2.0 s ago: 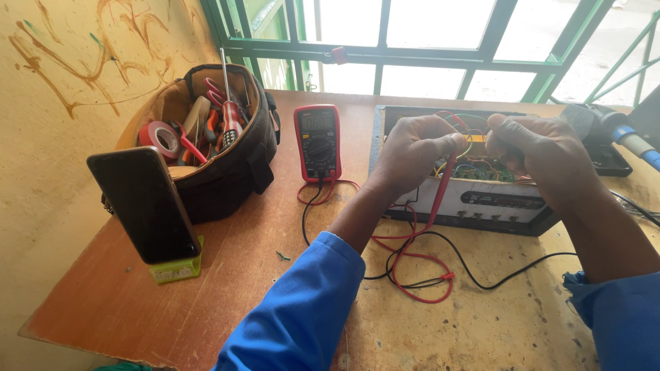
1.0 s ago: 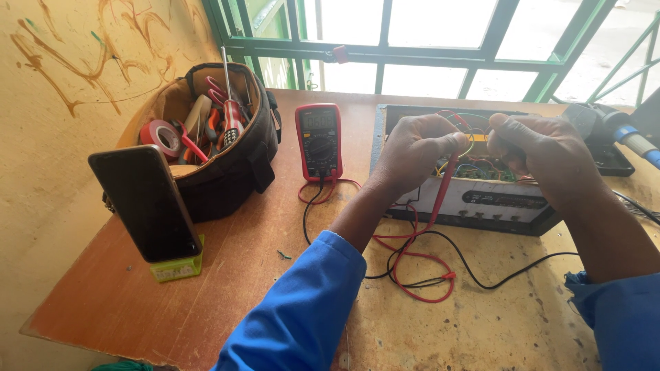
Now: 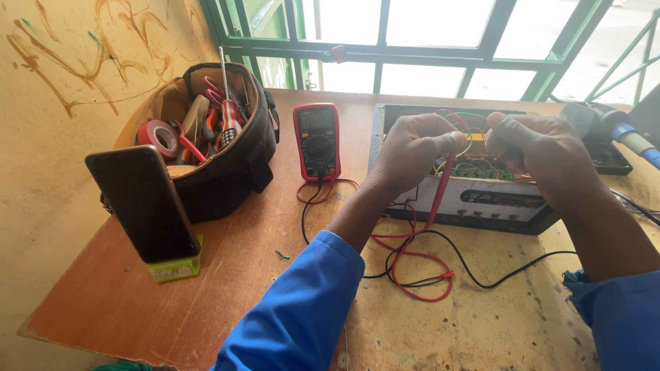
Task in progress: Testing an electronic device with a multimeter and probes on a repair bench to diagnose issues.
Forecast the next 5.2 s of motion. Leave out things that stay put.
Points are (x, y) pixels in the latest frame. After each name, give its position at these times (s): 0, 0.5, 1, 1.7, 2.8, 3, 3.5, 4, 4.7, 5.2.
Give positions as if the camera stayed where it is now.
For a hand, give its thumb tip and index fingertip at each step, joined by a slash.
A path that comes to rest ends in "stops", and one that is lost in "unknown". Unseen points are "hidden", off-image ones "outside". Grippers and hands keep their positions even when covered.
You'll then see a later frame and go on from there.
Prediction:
left hand: (462, 137)/(462, 150) (462, 138)/(462, 151) (462, 138)/(463, 150) (463, 137)/(463, 150) (462, 137)/(463, 149) (462, 137)/(463, 149) (463, 138)/(464, 150) (465, 136)/(463, 149) (465, 132)/(472, 139) (468, 135)/(471, 143)

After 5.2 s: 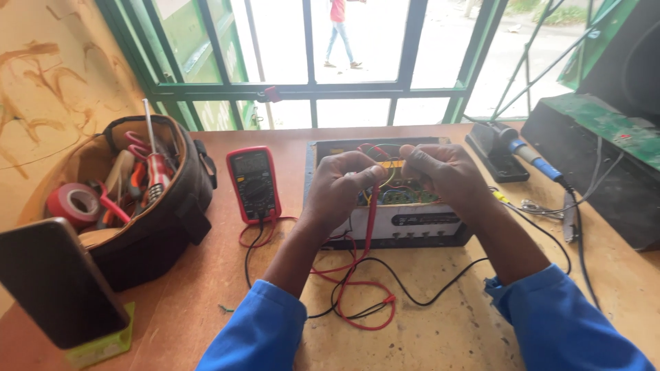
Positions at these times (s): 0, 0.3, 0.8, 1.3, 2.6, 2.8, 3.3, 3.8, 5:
red multimeter probe: (373, 203) (374, 202) (375, 202) (375, 200) (366, 184) (362, 175) (393, 157) (361, 168) (380, 180)
black multimeter probe: (424, 180) (426, 179) (424, 181) (425, 178) (425, 177) (428, 178) (443, 170) (450, 166) (448, 162)
thin yellow wire: (392, 176) (393, 176) (394, 176) (393, 175) (388, 172) (389, 170) (382, 186) (393, 173) (387, 166)
left hand: (381, 171)/(386, 176) (380, 170)/(386, 176) (381, 169)/(388, 176) (381, 169)/(387, 175) (367, 143)/(375, 145) (347, 131)/(359, 135) (340, 153)/(322, 123) (392, 159)/(392, 159) (393, 186)/(394, 187)
right hand: (405, 145)/(411, 179) (406, 141)/(412, 176) (404, 141)/(413, 179) (406, 143)/(407, 167) (404, 144)/(403, 155) (397, 146)/(397, 150) (393, 162)/(395, 156) (448, 123)/(429, 123) (406, 168)/(407, 163)

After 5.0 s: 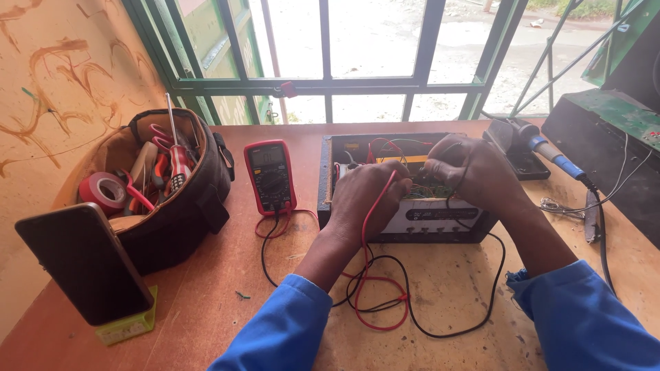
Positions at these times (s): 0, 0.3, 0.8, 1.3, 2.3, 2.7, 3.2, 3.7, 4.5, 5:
black multimeter probe: (465, 157) (446, 161) stops
right hand: (421, 162)/(422, 157) (424, 161)/(420, 172) (424, 158)/(424, 168) stops

